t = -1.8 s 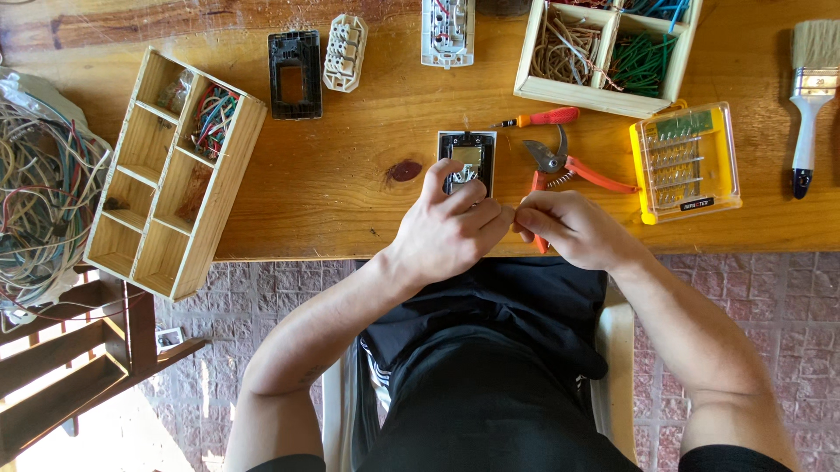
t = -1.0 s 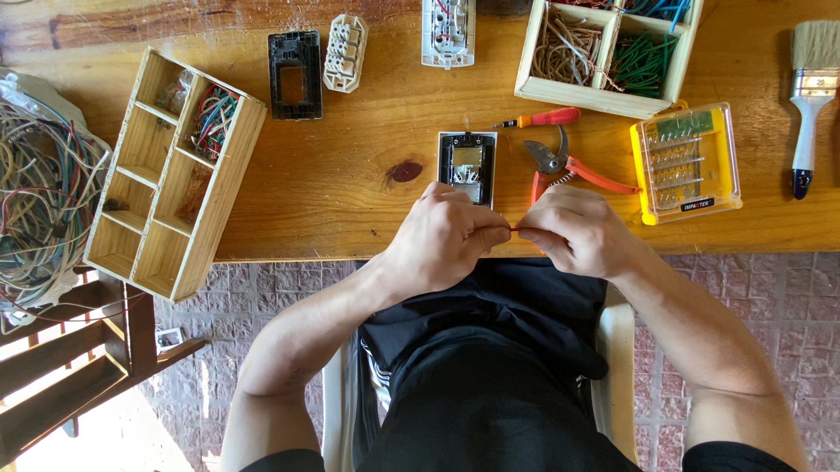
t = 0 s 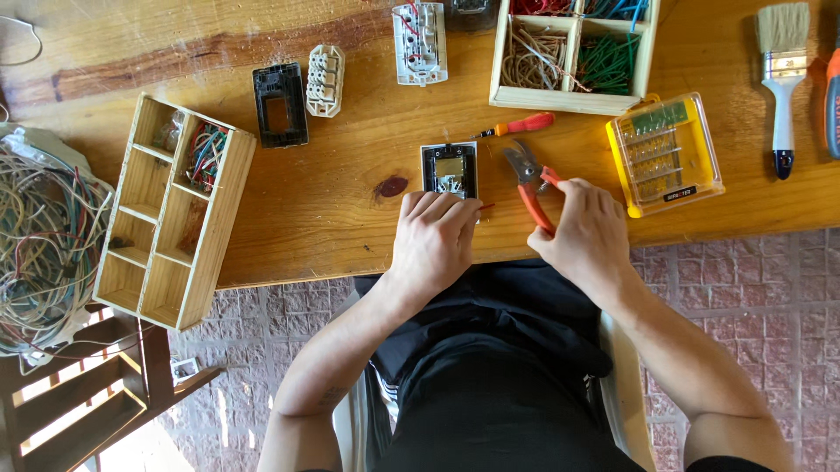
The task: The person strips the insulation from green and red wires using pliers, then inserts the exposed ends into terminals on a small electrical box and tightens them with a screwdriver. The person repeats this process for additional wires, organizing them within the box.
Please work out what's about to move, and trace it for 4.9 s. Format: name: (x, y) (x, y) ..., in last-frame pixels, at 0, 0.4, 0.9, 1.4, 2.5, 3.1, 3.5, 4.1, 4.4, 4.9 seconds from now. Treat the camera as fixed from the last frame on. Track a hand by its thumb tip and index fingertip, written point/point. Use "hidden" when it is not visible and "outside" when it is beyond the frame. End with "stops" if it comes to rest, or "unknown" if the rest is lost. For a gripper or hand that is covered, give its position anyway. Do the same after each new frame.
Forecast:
orange-handled cutting shears: (535, 186) (541, 245) (525, 254) (524, 253) stops
short red wire: (483, 207) (483, 199) (490, 209) (491, 210) (492, 208) (492, 210) (497, 209) (500, 207) (494, 207) (494, 210)
right hand: (540, 232)/(566, 182) (544, 273)/(522, 245) (521, 292)/(512, 270) (518, 288)/(510, 274) (517, 287)/(511, 274) (513, 284)/(512, 275) (512, 288)/(511, 277) (508, 284)/(512, 275) (510, 280)/(512, 270) (509, 279)/(510, 266)

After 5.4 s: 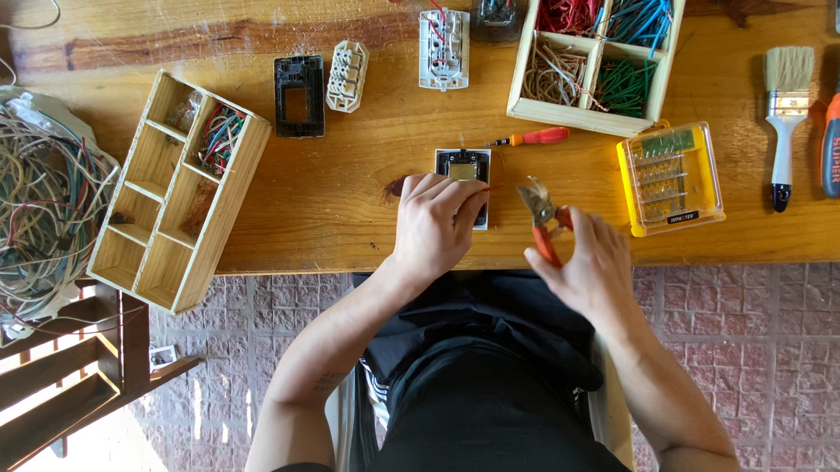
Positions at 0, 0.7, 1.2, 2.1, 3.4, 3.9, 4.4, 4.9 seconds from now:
orange-handled cutting shears: (547, 220) (537, 199) stops
short red wire: (491, 189) (512, 223) (470, 206) (386, 248) (455, 233) (462, 233) (458, 219) (465, 223)
left hand: (482, 193)/(481, 189) (508, 217)/(505, 219) (469, 206)/(465, 206) (386, 250)/(385, 253) (460, 237)/(452, 233) (462, 236)/(456, 233) (452, 220)/(449, 222) (461, 224)/(456, 224)
right hand: (527, 255)/(553, 219) (524, 215)/(512, 224) (563, 202)/(560, 202) (228, 137)/(256, 143) (463, 225)/(488, 242) (469, 226)/(498, 244) (484, 208)/(510, 219) (469, 213)/(480, 218)

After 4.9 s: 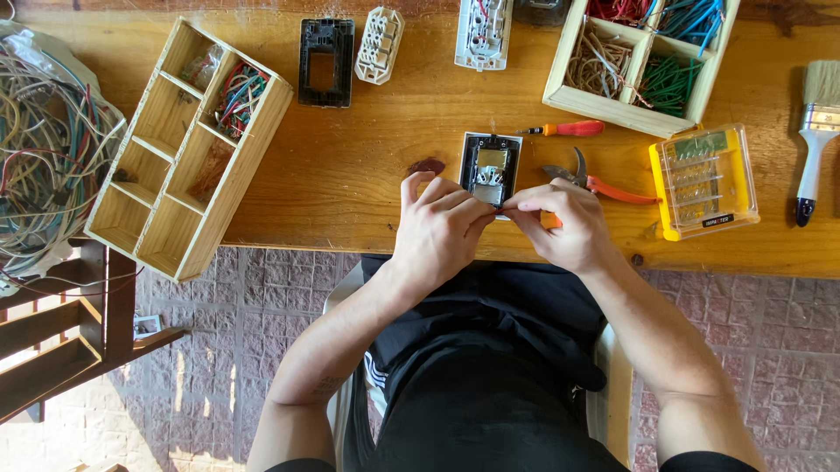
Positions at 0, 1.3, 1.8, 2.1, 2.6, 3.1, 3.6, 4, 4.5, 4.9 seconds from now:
short red wire: (499, 211) (499, 218) (495, 217) (502, 220) (527, 183) (535, 186) (539, 158) (532, 165) (509, 174) (508, 174)
left hand: (492, 212)/(487, 212) (492, 225)/(484, 219) (488, 217)/(477, 217) (500, 218)/(489, 225) (459, 191)/(453, 178) (457, 191)/(460, 177) (473, 220)/(478, 155) (487, 222)/(477, 163) stops
right hand: (505, 202)/(520, 207) (510, 208)/(535, 230) (516, 202)/(535, 202) (493, 236)/(498, 219) (521, 190)/(517, 185) (544, 183)/(525, 180) (534, 153)/(525, 148) (526, 159)/(528, 155) (511, 168)/(509, 165) (510, 168)/(507, 167)

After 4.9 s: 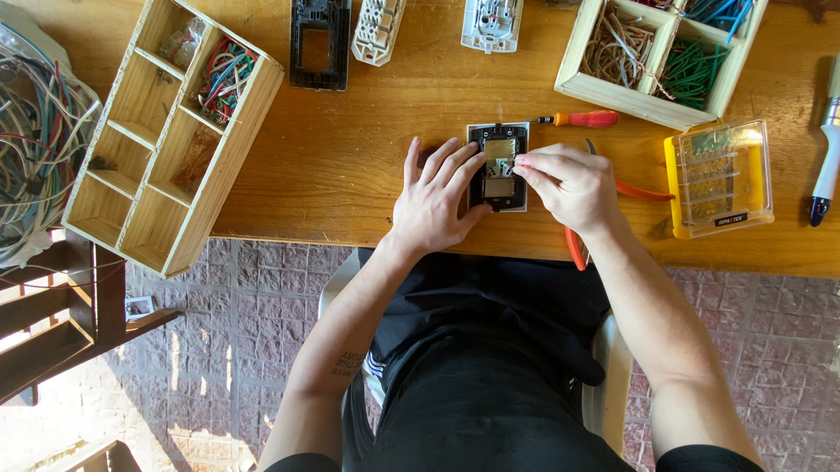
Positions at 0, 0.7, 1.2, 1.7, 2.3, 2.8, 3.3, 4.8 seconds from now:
red and yellow screwdriver: (576, 118) (576, 118) (576, 118) (576, 118) (574, 125) (567, 189) (557, 186) (558, 188)
left hand: (492, 210)/(483, 154) (491, 212)/(484, 154) (492, 210)/(483, 153) (492, 211)/(485, 153) (489, 205)/(484, 155) (499, 207)/(505, 135) (502, 204)/(502, 148) (505, 204)/(500, 150)
right hand: (519, 161)/(515, 160) (512, 168)/(507, 164) (512, 169)/(509, 167) (516, 169)/(515, 167) (572, 131)/(578, 119) (561, 191)/(562, 178) (549, 188)/(550, 172) (541, 180)/(547, 177)

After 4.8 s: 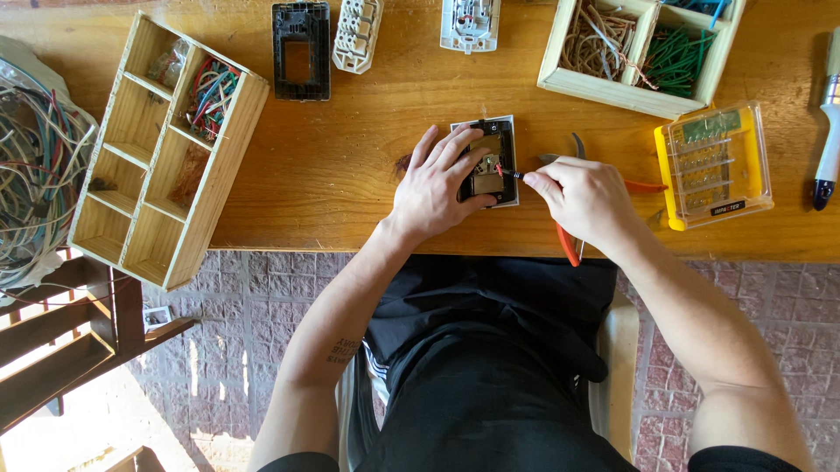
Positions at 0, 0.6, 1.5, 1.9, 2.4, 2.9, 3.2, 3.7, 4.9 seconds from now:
red and yellow screwdriver: (546, 184) (546, 182) (544, 192) (546, 193) (541, 195) (535, 204) (544, 193) (558, 193) (560, 196)
black and white switch box: (484, 163) (486, 163) (484, 162) (484, 163) (483, 163) (482, 164) (492, 163) (505, 165) (503, 163)
left hand: (495, 202)/(487, 149) (496, 203)/(487, 150) (494, 203)/(487, 150) (493, 204)/(487, 150) (492, 204)/(487, 149) (491, 202)/(487, 148) (498, 202)/(497, 148) (513, 203)/(511, 153) (511, 200)/(509, 148)
right hand: (529, 176)/(536, 173) (527, 181)/(531, 169) (521, 167)/(521, 195) (520, 190)/(522, 178) (516, 174)/(531, 210) (509, 172)/(515, 202) (521, 193)/(523, 176) (538, 179)/(536, 188) (534, 174)/(527, 186)

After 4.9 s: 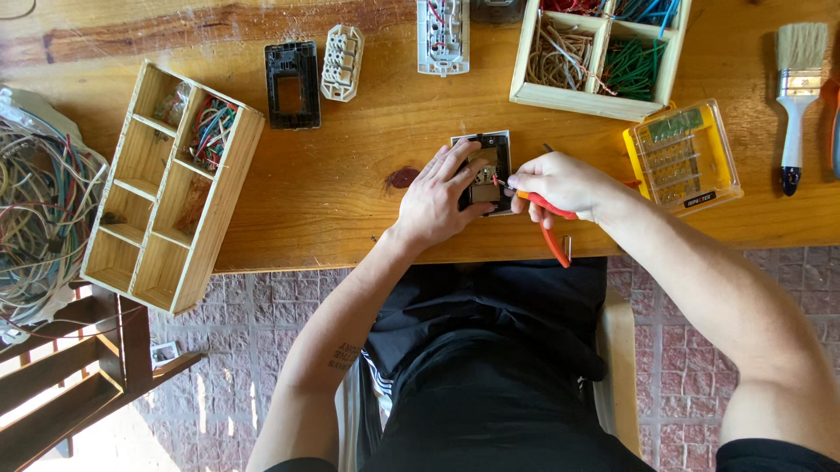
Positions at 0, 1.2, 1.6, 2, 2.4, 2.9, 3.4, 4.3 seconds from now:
red and yellow screwdriver: (538, 201) (534, 156) stops
short blue wire: hidden hidden hidden hidden (671, 2) outside outside outside
left hand: (494, 208)/(487, 160) (471, 181)/(474, 156) stops
right hand: (513, 182)/(508, 194) (672, 31)/(668, 25) outside (665, 8)/(664, 12) outside outside outside outside

